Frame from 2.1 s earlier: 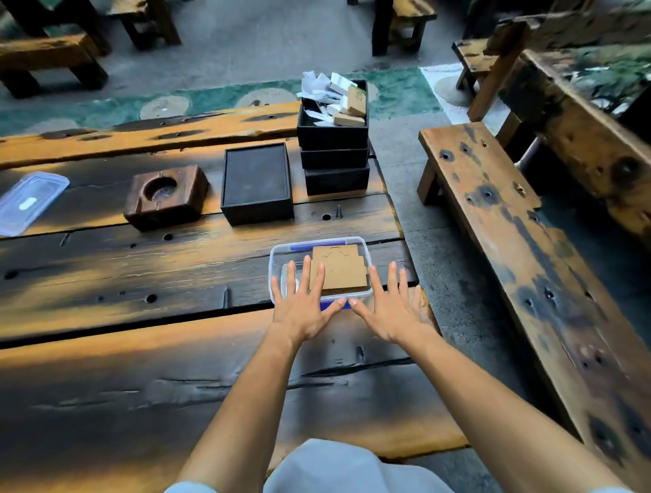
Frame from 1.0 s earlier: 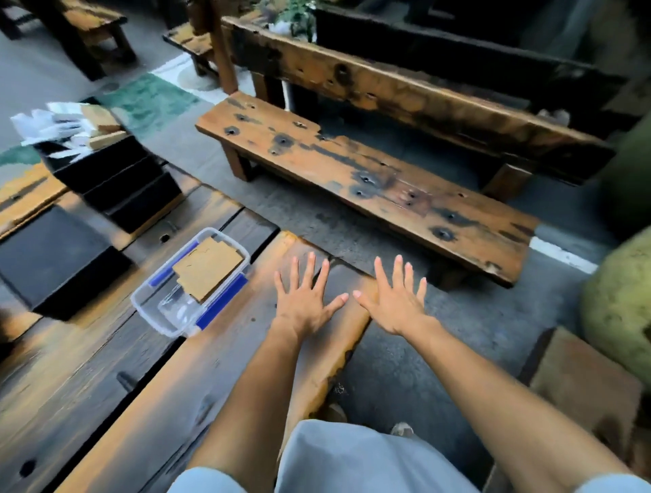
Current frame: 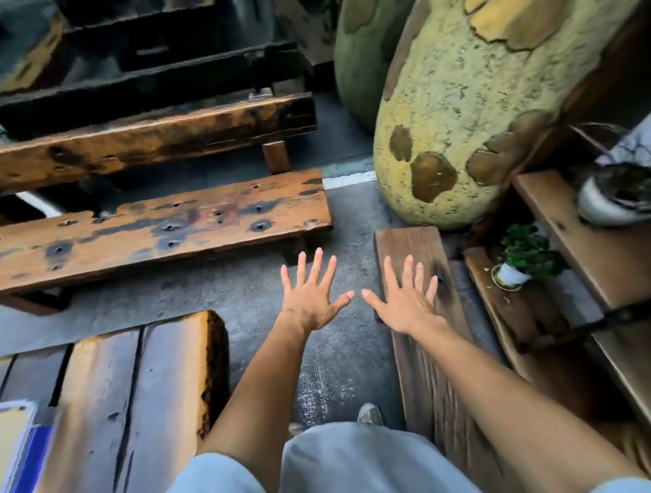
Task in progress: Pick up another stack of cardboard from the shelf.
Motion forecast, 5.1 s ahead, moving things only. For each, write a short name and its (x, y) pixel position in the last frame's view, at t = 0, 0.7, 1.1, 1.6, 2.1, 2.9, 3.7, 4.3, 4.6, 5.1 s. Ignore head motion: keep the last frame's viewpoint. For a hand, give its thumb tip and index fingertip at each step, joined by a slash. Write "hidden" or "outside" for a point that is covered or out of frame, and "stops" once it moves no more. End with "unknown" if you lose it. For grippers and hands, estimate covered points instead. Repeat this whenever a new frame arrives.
left hand: (351, 291)/(332, 257) (486, 295)/(477, 256) (557, 277)/(561, 241) outside outside outside outside outside outside outside
right hand: (364, 290)/(390, 257) (506, 302)/(548, 290) (578, 287)/(636, 290) outside outside unknown

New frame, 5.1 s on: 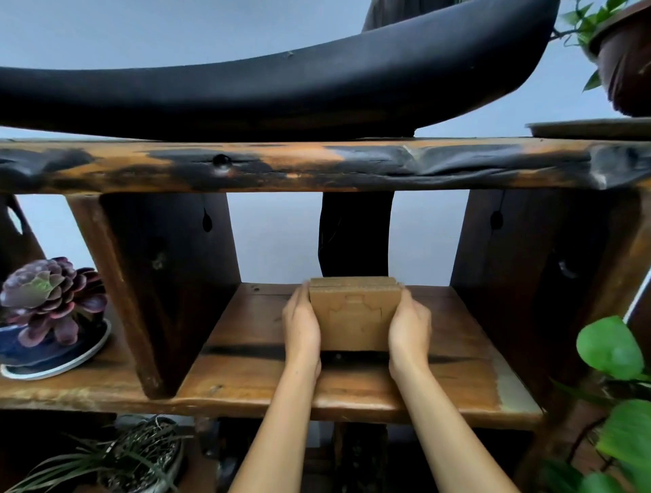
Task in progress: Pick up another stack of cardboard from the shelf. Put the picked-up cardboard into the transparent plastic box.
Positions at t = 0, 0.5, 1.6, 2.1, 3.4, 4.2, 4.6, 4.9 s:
stack of die-cut brown cardboard sheets: (354, 314) (355, 324) outside outside hidden hidden hidden hidden
left hand: (303, 287)/(316, 286) (304, 294)/(329, 299) outside outside unknown
right hand: (403, 290)/(380, 301) (372, 309)/(366, 305) outside outside unknown

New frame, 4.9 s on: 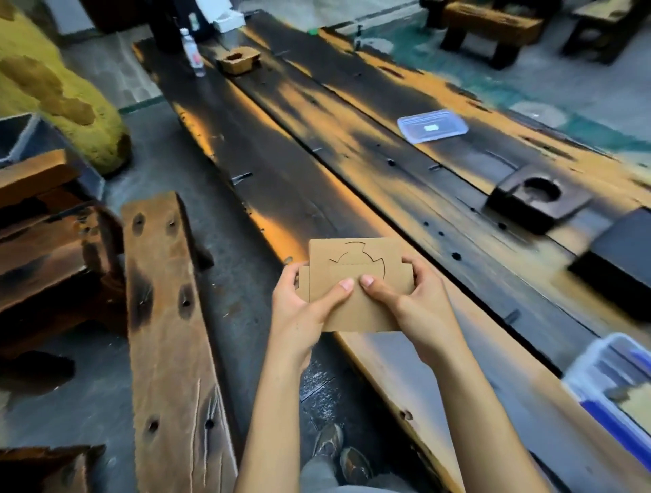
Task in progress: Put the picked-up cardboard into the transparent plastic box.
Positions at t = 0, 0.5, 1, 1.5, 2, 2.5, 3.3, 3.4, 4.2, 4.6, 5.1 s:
stack of brown cardboard sheets: (639, 407) (639, 407) (639, 407) (639, 407) hidden hidden hidden hidden hidden outside outside
stack of die-cut brown cardboard sheets: (356, 285) (391, 291) (477, 338) outside outside outside outside outside outside outside outside
left hand: (350, 287)/(323, 269) (383, 288)/(363, 260) (474, 333)/(457, 292) outside outside outside (627, 417)/outside outside outside outside outside
right hand: (363, 282)/(380, 260) (398, 287)/(428, 271) (487, 338)/(528, 334) outside outside outside outside outside outside outside outside

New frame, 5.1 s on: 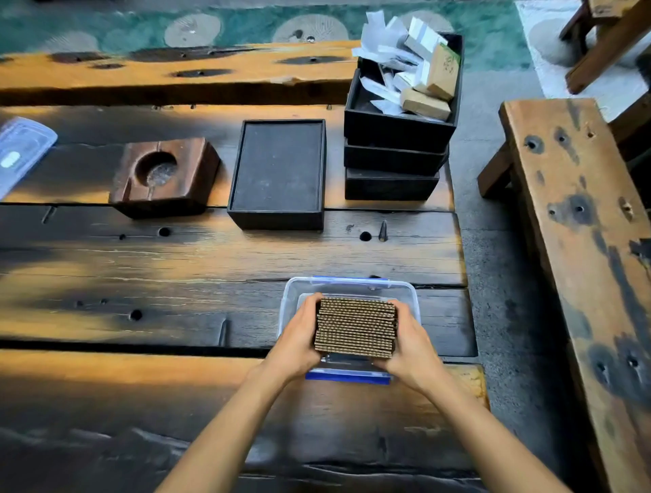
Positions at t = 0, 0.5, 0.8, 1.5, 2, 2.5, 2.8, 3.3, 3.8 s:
stack of brown cardboard sheets: (355, 312) (352, 298) (351, 296) (348, 291) (347, 312) hidden hidden hidden hidden
stack of die-cut brown cardboard sheets: (354, 341) (353, 326) (354, 324) (351, 319) (351, 339) (358, 338) (362, 347) (367, 331) (368, 332)
left hand: (334, 343)/(328, 302) (333, 335)/(333, 302) (335, 337)/(327, 292) (331, 338)/(324, 296) (333, 363)/(321, 308) (343, 353)/(331, 326) (345, 360)/(342, 336) (356, 335)/(340, 323) (358, 333)/(335, 309)
right hand: (360, 353)/(380, 302) (366, 339)/(378, 295) (361, 339)/(369, 296) (358, 341)/(374, 291) (355, 366)/(374, 309) (381, 346)/(391, 301) (383, 355)/(394, 324) (394, 350)/(405, 314) (378, 367)/(393, 319)

